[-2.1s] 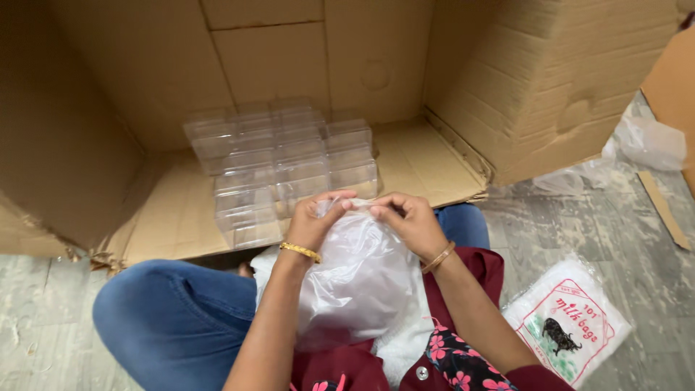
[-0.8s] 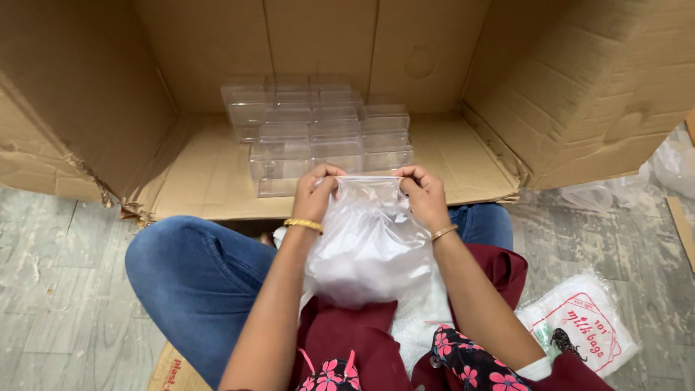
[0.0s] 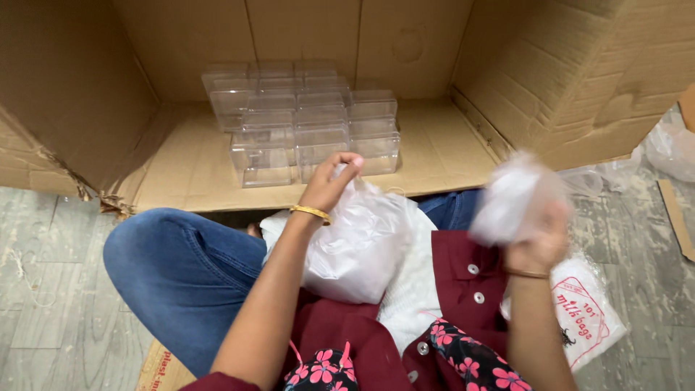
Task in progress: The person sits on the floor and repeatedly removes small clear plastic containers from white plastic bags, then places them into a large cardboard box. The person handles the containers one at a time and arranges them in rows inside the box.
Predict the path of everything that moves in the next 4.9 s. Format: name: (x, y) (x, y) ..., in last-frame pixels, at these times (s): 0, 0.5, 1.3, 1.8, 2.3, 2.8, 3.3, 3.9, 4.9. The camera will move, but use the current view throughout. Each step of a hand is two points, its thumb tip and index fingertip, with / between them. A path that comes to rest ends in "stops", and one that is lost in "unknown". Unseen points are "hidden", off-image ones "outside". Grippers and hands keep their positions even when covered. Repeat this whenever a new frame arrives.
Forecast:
bunch of thin white plastic bags: (353, 244) (351, 237) (351, 245) (348, 239) (338, 232) (349, 246) (333, 259) (345, 246) (346, 240)
clear plastic container: (515, 202) (617, 184) (618, 197) stops
clear plastic container: (376, 152) (376, 152) (376, 152) (376, 152) (365, 156) (389, 187) (382, 238) (623, 190) (598, 187)
left hand: (360, 165)/(360, 164) (356, 167)/(364, 163) (354, 174)/(354, 179) (326, 161)/(326, 167) (327, 159)/(340, 132) (357, 165)/(361, 164) (380, 164)/(378, 161) (358, 167)/(367, 170) (348, 162)/(356, 167)
right hand: (552, 215)/(533, 189) (622, 193)/(630, 185) (384, 183)/(376, 182) (415, 163)/(411, 166) (390, 153)/(379, 125) (419, 166)/(413, 162) (429, 179)/(405, 187) (691, 196)/(656, 190) (373, 175)/(373, 174)

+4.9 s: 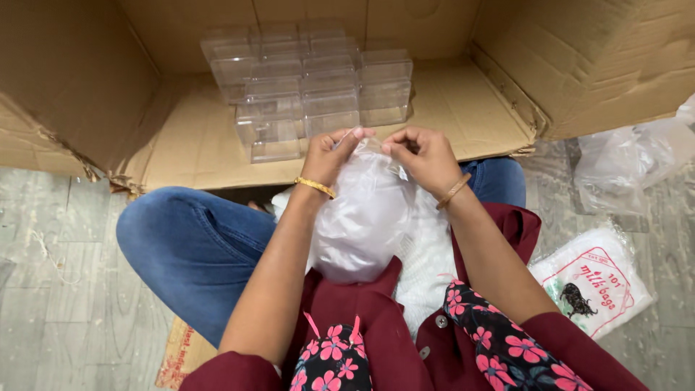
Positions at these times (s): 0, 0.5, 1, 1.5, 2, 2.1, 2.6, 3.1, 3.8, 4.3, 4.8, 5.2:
bunch of thin white plastic bags: (361, 215) (348, 225) (345, 211) (343, 231) (347, 227) (347, 223) (345, 223) (345, 220) (314, 189) (326, 203) (334, 231) (353, 214)
clear plastic container: (332, 123) (332, 123) (351, 137) (367, 173) (623, 170) (649, 171) (675, 149) (675, 149) (675, 149) (675, 149) (675, 149) hidden
clear plastic container: (271, 133) (271, 133) (271, 133) (271, 133) (271, 133) (271, 133) (271, 133) (271, 133) (289, 130) (315, 142) (374, 157) (575, 168)
left hand: (361, 133)/(369, 138) (332, 145)/(326, 150) (319, 135)/(320, 120) (341, 152)/(340, 151) (351, 146)/(355, 130) (352, 147)/(356, 129) (353, 138)/(362, 139) (349, 140)/(351, 141) (262, 119)/(251, 106) (281, 125)/(282, 123) (327, 136)/(327, 130) (367, 129)/(361, 108)
right hand: (388, 146)/(387, 145) (401, 134)/(398, 139) (392, 125)/(379, 107) (393, 146)/(387, 150) (666, 186)/(657, 174) outside (367, 169)/(368, 142) (366, 146)/(364, 142) (330, 122)/(313, 107) (353, 116)/(343, 109) (376, 128)/(370, 134) (609, 169)/(588, 141)

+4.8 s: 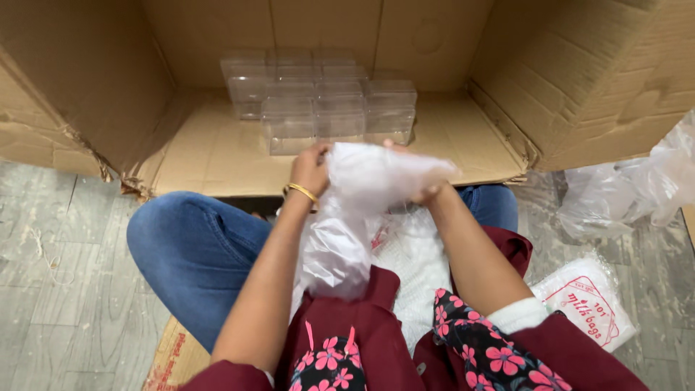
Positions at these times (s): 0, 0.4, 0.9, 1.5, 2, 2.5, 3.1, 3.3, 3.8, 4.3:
bunch of thin white plastic bags: (335, 248) (355, 231) (358, 233) (360, 233) (361, 210) (363, 231) (354, 251) (368, 233) (353, 234) (358, 233)
clear plastic container: (380, 176) (570, 196) (645, 228) (645, 228) (645, 228) (645, 228) (645, 228) (645, 228) hidden hidden
clear plastic container: (390, 124) (390, 124) (390, 124) (390, 124) (390, 125) (398, 166) (398, 219) (516, 198) (687, 151) hidden
left hand: (333, 154)/(334, 149) (375, 149)/(369, 130) (371, 148)/(378, 148) (360, 150)/(367, 163) (361, 120)/(363, 107) (363, 149)/(361, 149) (383, 153)/(378, 150) (383, 148)/(379, 144) (355, 147)/(363, 143) (360, 156)/(363, 144)
right hand: (381, 150)/(374, 155) (599, 201)/(579, 175) (633, 143)/(633, 139) (390, 156)/(386, 167) (420, 119)/(408, 96) (427, 145)/(420, 142) (408, 172)/(386, 176) (541, 186)/(518, 170) (670, 144)/(679, 138) (374, 163)/(369, 162)

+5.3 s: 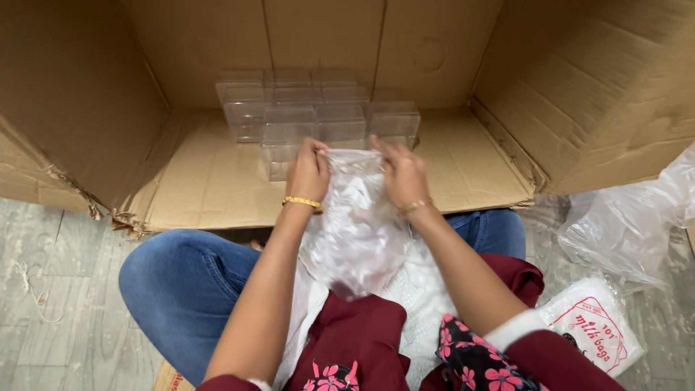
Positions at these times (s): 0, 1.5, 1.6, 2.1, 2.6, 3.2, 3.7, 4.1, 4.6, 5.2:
bunch of thin white plastic bags: (353, 234) (363, 265) (363, 262) (359, 253) (356, 245) (314, 241) (305, 202) (252, 219) (309, 204) (316, 216)
clear plastic container: (354, 174) (684, 184) hidden hidden hidden hidden hidden hidden hidden hidden
clear plastic container: hidden (293, 139) (293, 139) (293, 139) (293, 139) (293, 139) (293, 139) (314, 144) (335, 149) (346, 183)
thin white plastic bag: hidden hidden hidden hidden hidden (325, 183) (311, 180) (317, 179) (348, 175) (375, 147)
left hand: (322, 148)/(324, 142) (355, 177)/(356, 157) (355, 177)/(358, 155) (352, 179)/(353, 174) (349, 169)/(351, 176) (297, 154)/(279, 164) (274, 138)/(279, 159) (267, 146)/(259, 158) (303, 143)/(302, 127) (310, 163)/(315, 182)
right hand: (389, 162)/(373, 135) (688, 185)/outside (553, 168)/(544, 169) (375, 187)/(374, 187) (371, 179)/(369, 179) (345, 145)/(336, 116) (321, 162)/(312, 161) (322, 132)/(316, 131) (362, 148)/(353, 136) (371, 158)/(365, 151)

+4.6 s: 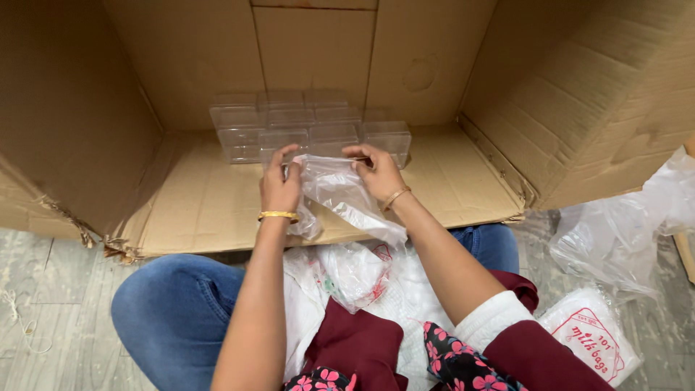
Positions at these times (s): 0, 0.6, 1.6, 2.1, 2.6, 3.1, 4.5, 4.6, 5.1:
bunch of thin white plastic bags: (304, 223) (311, 234) (351, 227) (378, 222) (375, 215) (364, 212) (399, 221) (396, 222) (384, 274)
clear plastic container: (329, 176) (341, 205) (397, 186) (476, 224) (667, 174) hidden hidden hidden hidden
thin white plastic bag: (342, 193) (369, 163) (391, 176) (466, 227) (663, 175) hidden hidden hidden hidden
clear plastic container: (388, 141) (388, 141) (388, 141) (388, 141) (388, 141) (388, 141) (395, 210) (396, 219) (389, 291)
left hand: (297, 163)/(296, 147) (304, 181)/(310, 199) (337, 159)/(338, 152) (388, 172)/(386, 166) (370, 183)/(378, 182) (363, 179)/(368, 188) (361, 193)/(365, 194) (361, 196)/(363, 198) (386, 192)/(386, 187)
right hand: (355, 166)/(347, 154) (365, 175)/(358, 168) (432, 169)/(423, 156) (496, 206)/(471, 206) outside (389, 179)/(384, 178) (427, 194)/(419, 192) (419, 202)/(417, 202) (423, 247)/(393, 247)

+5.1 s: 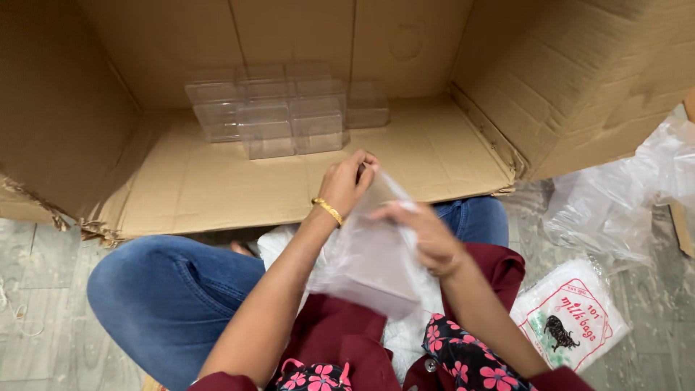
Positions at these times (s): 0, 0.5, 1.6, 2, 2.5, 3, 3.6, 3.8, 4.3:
clear plastic container: (371, 266) hidden (664, 286) (664, 286) hidden hidden hidden hidden hidden
folded white plastic bags: hidden hidden hidden (424, 165) (320, 186) (336, 214) (345, 197) (344, 193) (326, 173)
opened printed bag packet: (343, 253) (343, 253) (347, 261) (356, 261) (347, 251) (328, 229) stops
left hand: (371, 167)/(372, 162) (346, 186)/(347, 183) (346, 259)/(359, 223) (344, 266)/(359, 242) (307, 154)/(316, 151) (314, 163)/(321, 156) (323, 149)/(327, 154) (304, 139)/(318, 153) (285, 141)/(289, 115)
right hand: (407, 221)/(378, 223) outside/(686, 197) (370, 241)/(370, 241) (497, 129)/(475, 129) (326, 271)/(322, 257) (338, 167)/(341, 165) (356, 149)/(347, 150) (366, 139)/(364, 154) (349, 121)/(329, 97)

